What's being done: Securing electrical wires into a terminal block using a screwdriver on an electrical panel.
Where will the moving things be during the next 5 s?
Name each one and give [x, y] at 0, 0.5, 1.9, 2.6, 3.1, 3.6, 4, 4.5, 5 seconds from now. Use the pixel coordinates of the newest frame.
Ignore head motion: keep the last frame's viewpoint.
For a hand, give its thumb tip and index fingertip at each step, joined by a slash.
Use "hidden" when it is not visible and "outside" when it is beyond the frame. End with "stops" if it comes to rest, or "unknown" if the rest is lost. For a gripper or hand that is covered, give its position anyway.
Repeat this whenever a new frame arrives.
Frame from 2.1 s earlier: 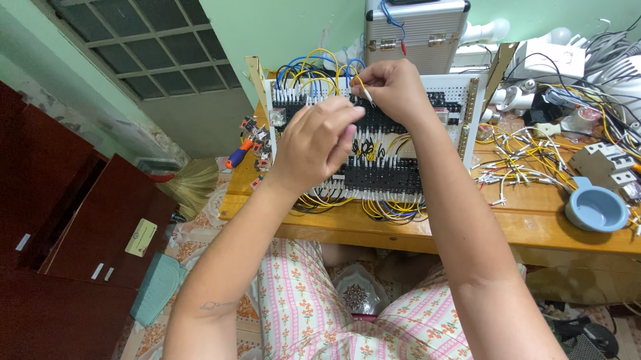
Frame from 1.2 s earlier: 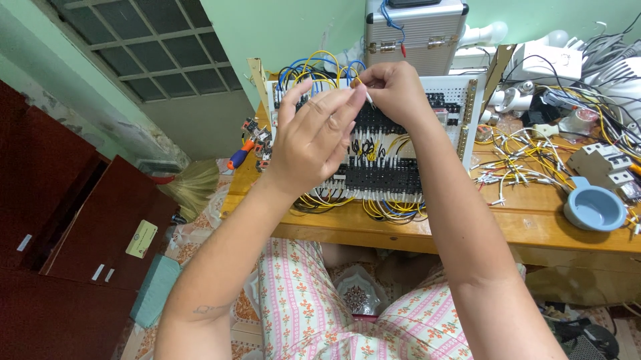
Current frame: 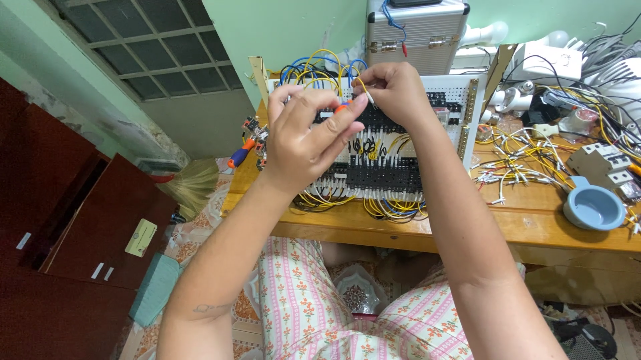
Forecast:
orange and blue screwdriver: [342, 107] [350, 113] [351, 109] [353, 102] [350, 103] [365, 98] [365, 102] [373, 99] [380, 96]
short yellow wire: [360, 80] [359, 82] [356, 79] [364, 83] [367, 68] stops
left hand: [359, 121]/[362, 100] [355, 121]/[369, 107] [342, 114]/[358, 88] [350, 111]/[361, 81] [349, 113]/[353, 80] [361, 109]/[366, 78] [358, 115]/[368, 86] [367, 117]/[381, 101] [377, 114]/[389, 93]
right hand: [363, 92]/[355, 85] [357, 91]/[354, 88] [363, 89]/[354, 88] [373, 102]/[368, 89] [371, 86]/[373, 77] [368, 84]/[373, 82] [370, 84]/[373, 84] [374, 80]/[375, 82] [373, 78]/[376, 78]

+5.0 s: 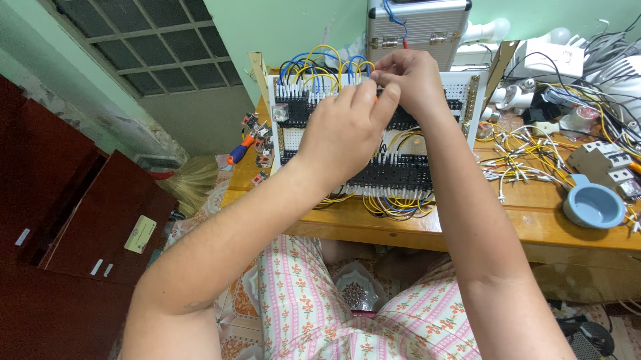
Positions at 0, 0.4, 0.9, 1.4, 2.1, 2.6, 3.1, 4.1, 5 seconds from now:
orange and blue screwdriver: [379, 93] hidden hidden hidden [370, 98] [367, 96] [369, 96] [345, 97] [354, 100]
left hand: [376, 111]/[388, 89] [397, 108]/[376, 85] [378, 114]/[395, 44] [389, 101]/[383, 63] [376, 102]/[374, 54] [380, 93]/[367, 54] [370, 102]/[373, 50] [355, 95]/[346, 85] [363, 100]/[356, 90]
right hand: [373, 75]/[376, 74] [376, 75]/[374, 73] [382, 63]/[404, 81] [386, 76]/[391, 84] [373, 78]/[374, 81] [370, 76]/[375, 77] [369, 79]/[372, 82] stops

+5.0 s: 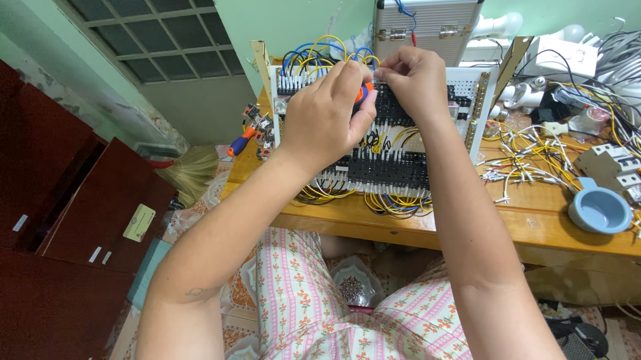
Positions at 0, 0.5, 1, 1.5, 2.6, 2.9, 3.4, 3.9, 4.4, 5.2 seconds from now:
orange and blue screwdriver: [363, 93] hidden hidden hidden hidden hidden hidden [333, 107] [347, 117] [349, 124]
left hand: [372, 93]/[366, 82] [396, 103]/[384, 89] [385, 120]/[397, 70] [375, 95]/[387, 89] [406, 105]/[422, 42] [410, 102]/[423, 41] [388, 100]/[389, 70] [337, 114]/[343, 79] [351, 123]/[354, 95] [352, 128]/[357, 102]
right hand: [379, 73]/[381, 75] [381, 72]/[383, 74] [381, 69]/[383, 72] [400, 76]/[392, 77] [382, 64]/[384, 71] [389, 64]/[384, 76] [385, 71]/[378, 69] [376, 66]/[380, 66] stops

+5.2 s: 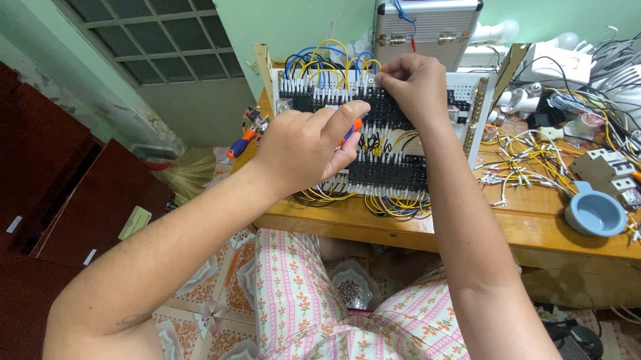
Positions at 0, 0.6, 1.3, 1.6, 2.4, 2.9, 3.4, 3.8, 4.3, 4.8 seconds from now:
orange and blue screwdriver: [354, 128] [364, 99] [376, 101] [372, 100] [368, 100] [371, 102] [377, 96] [381, 91] hidden hidden
left hand: [355, 132]/[362, 107] [364, 110]/[372, 77] [379, 104]/[381, 83] [373, 102]/[376, 85] [373, 103]/[364, 89] [378, 103]/[368, 91] [392, 107]/[394, 67] [406, 120]/[405, 75] [402, 99]/[412, 63] [409, 98]/[437, 63]
right hand: [377, 76]/[380, 77] [377, 77]/[381, 80] [377, 78]/[382, 80] [382, 78]/[380, 80] [376, 77]/[382, 79] [379, 78]/[381, 80] [392, 82]/[406, 86] [385, 79]/[385, 85] [390, 78]/[409, 84] [389, 78]/[390, 90]

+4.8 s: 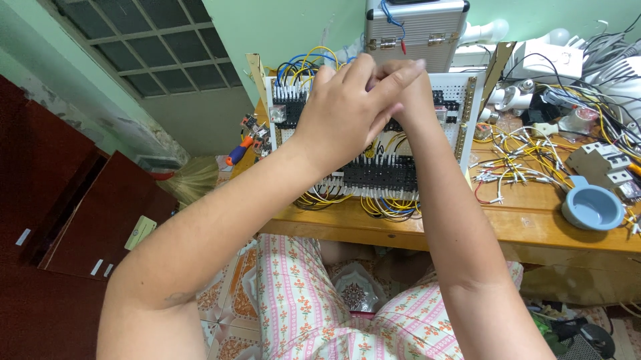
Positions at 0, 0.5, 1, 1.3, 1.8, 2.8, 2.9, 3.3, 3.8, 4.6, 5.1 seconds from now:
orange and blue screwdriver: hidden hidden [376, 101] [357, 98] [323, 92] [337, 274] [339, 275] [355, 286] [349, 290] [349, 284] [353, 279]
left hand: [395, 100]/[417, 65] [362, 113]/[408, 76] [393, 119]/[409, 97] [382, 113]/[413, 95] [337, 109]/[351, 86] [327, 268]/[336, 265] [337, 269]/[344, 270] [355, 281]/[361, 279] [354, 280]/[360, 276] [357, 281]/[359, 271] [353, 274]/[363, 274]
right hand: [379, 82]/[380, 93] [381, 77]/[388, 91] [380, 83]/[367, 83] [374, 81]/[385, 93] [375, 85]/[373, 86] [334, 294]/[321, 261] [348, 272]/[343, 282] [361, 269]/[352, 277] [356, 265]/[346, 268] [360, 257]/[351, 265] [362, 254]/[353, 262]

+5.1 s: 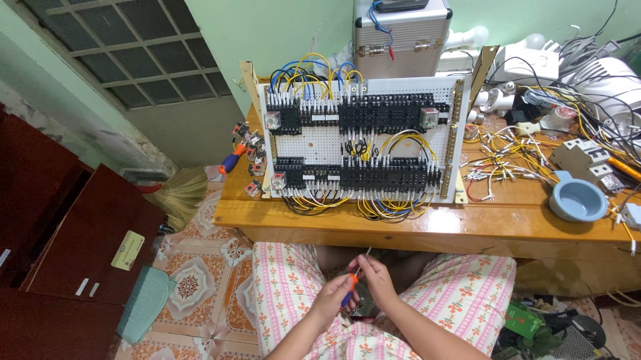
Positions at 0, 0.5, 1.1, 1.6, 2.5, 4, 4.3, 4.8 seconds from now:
orange and blue screwdriver: [352, 284] [348, 278] [346, 285] [347, 287] [346, 279] [335, 286] [333, 281] [326, 280]
white wire: hidden hidden hidden hidden hidden [383, 300] [366, 262] [363, 258]
left hand: [352, 279]/[361, 277] [360, 281]/[356, 266] [358, 287]/[358, 287] [358, 291]/[359, 287] [354, 274]/[359, 264] [355, 283]/[360, 291] [348, 274]/[356, 272] [339, 270]/[349, 276]
right hand: [360, 258]/[351, 267] [350, 270]/[342, 271] [347, 280]/[343, 284] [351, 286]/[343, 289] [508, 134]/[501, 131] [354, 276]/[352, 274] [374, 268]/[366, 270] [377, 273]/[365, 266]

